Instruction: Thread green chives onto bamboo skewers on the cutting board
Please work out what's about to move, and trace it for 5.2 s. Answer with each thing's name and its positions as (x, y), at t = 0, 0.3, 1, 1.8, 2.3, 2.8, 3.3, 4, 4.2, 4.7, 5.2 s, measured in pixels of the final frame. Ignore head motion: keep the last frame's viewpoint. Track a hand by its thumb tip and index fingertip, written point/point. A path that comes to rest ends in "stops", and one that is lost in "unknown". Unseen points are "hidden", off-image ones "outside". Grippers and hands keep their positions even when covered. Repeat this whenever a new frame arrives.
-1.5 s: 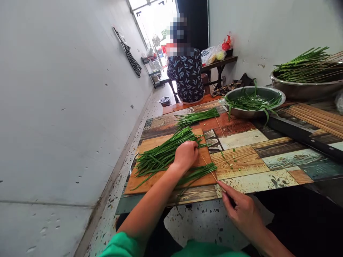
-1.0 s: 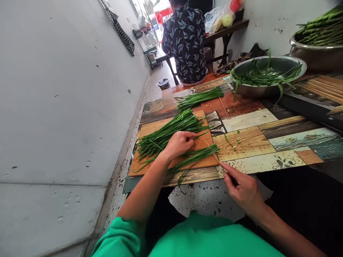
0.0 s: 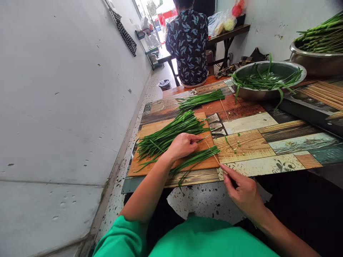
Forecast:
left hand: (194, 144)/(201, 140) (194, 145)/(201, 139) (194, 147)/(203, 142) (192, 137)/(191, 136) (198, 139)/(199, 139) stops

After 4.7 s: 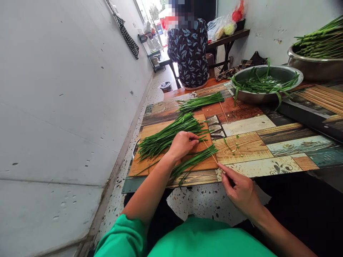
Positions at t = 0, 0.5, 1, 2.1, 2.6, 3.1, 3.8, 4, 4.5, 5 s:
single green chive: hidden hidden hidden hidden hidden hidden (201, 140) (202, 139) (202, 141) (193, 151)

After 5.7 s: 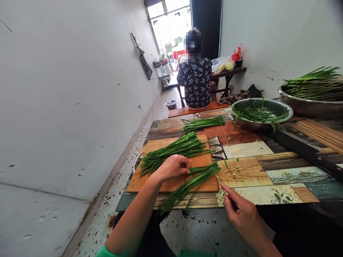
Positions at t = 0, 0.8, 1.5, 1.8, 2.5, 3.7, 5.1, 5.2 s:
left hand: (189, 171)/(187, 172) (195, 156)/(198, 156) (198, 158)/(202, 156) (197, 158)/(202, 155) (191, 157)/(195, 156) (197, 157)/(197, 157) (199, 156)/(202, 155) (199, 155)/(202, 155)
right hand: (227, 195)/(219, 184) (222, 193)/(215, 181) stops

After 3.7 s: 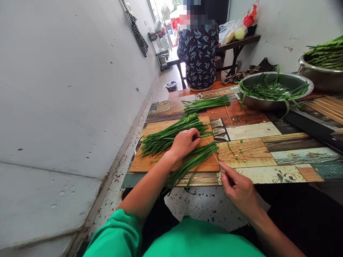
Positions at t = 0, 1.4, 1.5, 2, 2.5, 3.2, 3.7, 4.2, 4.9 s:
single green chive: hidden hidden hidden hidden hidden hidden (199, 117) (158, 93) hidden
left hand: (198, 140)/(199, 139) (200, 138)/(204, 137) (201, 138)/(204, 137) (202, 138)/(205, 136) (199, 139)/(205, 138) (198, 134)/(197, 133) (198, 116)/(195, 116) (149, 87)/(149, 90) (197, 147)/(196, 148)

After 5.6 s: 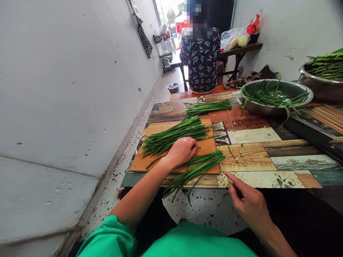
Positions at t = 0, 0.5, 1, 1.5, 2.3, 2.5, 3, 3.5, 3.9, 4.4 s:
bamboo skewer with green chives: (219, 157) (213, 153) (213, 153) (212, 152) (214, 152) stops
left hand: (196, 148)/(196, 150) (201, 144)/(204, 143) (202, 143)/(204, 143) (197, 139)/(199, 139) (201, 137)/(202, 135) (202, 137)/(202, 136) (200, 137)/(203, 136) (202, 137)/(206, 134) (204, 136)/(206, 138) (206, 137)/(206, 141)
right hand: (231, 185)/(224, 173) (225, 177)/(218, 166) stops

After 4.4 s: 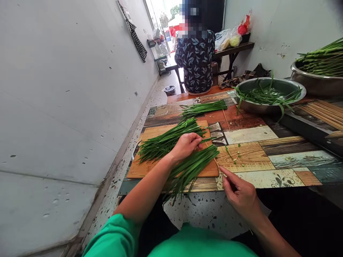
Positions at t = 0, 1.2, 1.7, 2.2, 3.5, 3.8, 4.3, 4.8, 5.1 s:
left hand: (203, 139)/(203, 143) (196, 144)/(198, 142) (197, 142)/(198, 143) (198, 142)/(200, 143) (203, 142)/(203, 144) stops

